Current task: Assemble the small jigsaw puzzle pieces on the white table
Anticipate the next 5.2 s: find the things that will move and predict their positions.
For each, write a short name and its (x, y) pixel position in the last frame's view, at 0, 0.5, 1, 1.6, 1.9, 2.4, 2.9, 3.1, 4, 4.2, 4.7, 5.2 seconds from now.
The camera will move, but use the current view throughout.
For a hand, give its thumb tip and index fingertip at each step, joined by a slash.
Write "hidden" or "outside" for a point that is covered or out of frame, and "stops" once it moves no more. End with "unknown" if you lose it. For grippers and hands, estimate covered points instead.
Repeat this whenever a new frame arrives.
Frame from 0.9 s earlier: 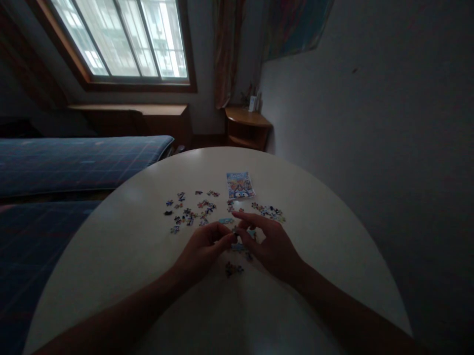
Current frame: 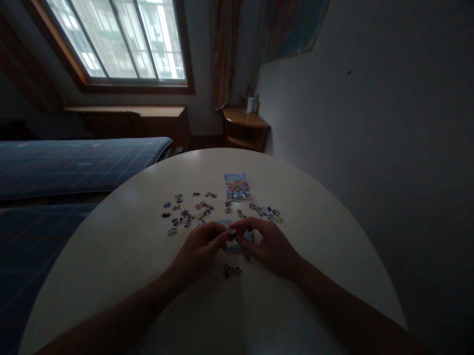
dark blue and white puzzle piece: (233, 233) (233, 236) (241, 235) (238, 238) (239, 238) (239, 237) (239, 236) (241, 235) (273, 206) stops
left hand: (231, 232)/(230, 238) (231, 235)/(231, 240) (225, 245)/(231, 242) (225, 244)/(234, 243) (209, 233)/(217, 231) (212, 233)/(217, 233) (213, 233)/(216, 233) (210, 231)/(214, 230) (196, 216)/(197, 215) (195, 215)/(195, 214) (178, 207)/(179, 209) (184, 209)/(185, 211)
right hand: (237, 237)/(229, 228) (236, 243)/(232, 231) (244, 237)/(241, 227) (241, 242)/(237, 232) (241, 240)/(238, 231) (241, 240)/(239, 231) (241, 239)/(239, 230) (243, 237)/(242, 229) (277, 205)/(276, 202) stops

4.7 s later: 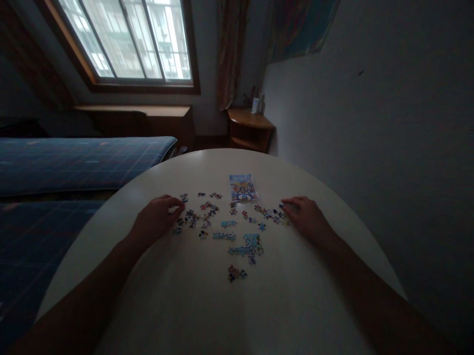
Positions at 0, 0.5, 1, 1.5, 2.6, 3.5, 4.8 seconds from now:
left hand: (183, 207)/(184, 209) (189, 209)/(190, 211) (176, 203)/(178, 202) (191, 221)/(190, 222) (195, 211)/(198, 197) (209, 208)/(216, 194) (177, 204)/(178, 205)
right hand: (284, 206)/(281, 202) (284, 207)/(281, 202) (273, 212)/(269, 206) (273, 211)/(269, 206) (270, 214)/(267, 208) (262, 223)/(258, 208) (266, 222)/(259, 209)

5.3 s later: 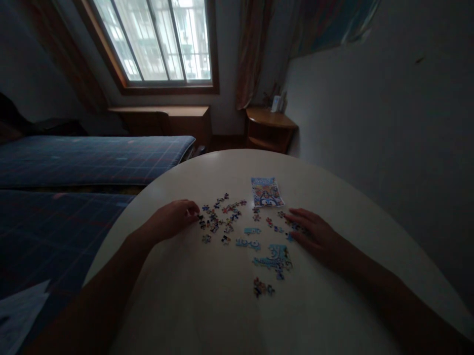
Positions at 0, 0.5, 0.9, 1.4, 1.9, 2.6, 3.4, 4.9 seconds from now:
pale blue-green puzzle piece: (206, 239) (206, 239) (206, 239) (206, 239) (207, 240) (234, 230) (241, 232) (247, 242)
left hand: (196, 217)/(197, 215) (198, 215)/(198, 215) (198, 222)/(197, 222) (203, 232)/(203, 231) (205, 241)/(205, 238) (231, 229)/(232, 230) (239, 230)/(240, 231) (246, 243)/(244, 247)
right hand: (293, 233)/(284, 217) (293, 233)/(285, 217) (293, 233)/(284, 217) (293, 233)/(285, 217) (292, 233)/(284, 217) (291, 234)/(283, 215) (275, 244)/(265, 238) (254, 256)/(253, 240)

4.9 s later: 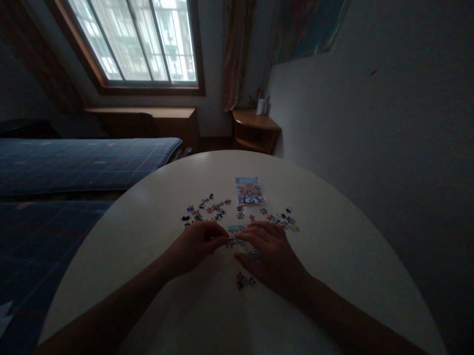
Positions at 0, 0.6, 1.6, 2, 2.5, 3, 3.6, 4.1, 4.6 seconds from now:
pale blue-green puzzle piece: (231, 239) (230, 237) (232, 243) (232, 241) (234, 242) (232, 242) (231, 242) (216, 239) (212, 243)
left hand: (229, 240)/(227, 244) (227, 236)/(228, 240) (229, 245)/(228, 247) (230, 239)/(230, 248) (234, 246)/(230, 253) (234, 245)/(229, 253) (224, 245)/(227, 242) (210, 242)/(214, 242) (205, 241)/(207, 242)
right hand: (237, 252)/(235, 236) (235, 249)/(236, 241) (237, 247)/(236, 239) (240, 246)/(234, 237) (243, 240)/(234, 232) (241, 246)/(237, 237) (241, 246)/(236, 239) (244, 251)/(235, 237) (244, 259)/(235, 244)

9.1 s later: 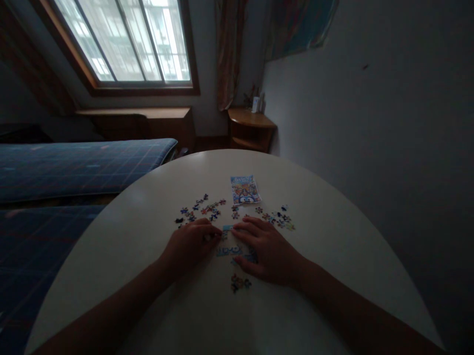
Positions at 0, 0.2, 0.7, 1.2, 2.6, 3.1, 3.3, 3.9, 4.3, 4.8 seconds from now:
strip of joined blue patterned puzzle pieces: (230, 250) (230, 250) (230, 250) (230, 250) (232, 249) (234, 244) (234, 244) (235, 244) (239, 245) (240, 244)
left hand: (217, 235)/(222, 236) (217, 235)/(222, 236) (217, 236)/(222, 237) (218, 238)/(222, 239) (214, 237)/(219, 238) (212, 241)/(218, 242) stops
right hand: (236, 261)/(230, 233) (236, 262)/(231, 233) (236, 261)/(231, 233) (236, 261)/(230, 232) (239, 272)/(230, 254) (243, 267)/(234, 251) (243, 267)/(233, 250) (244, 265)/(235, 251) (248, 264)/(238, 252) (250, 262)/(240, 250)

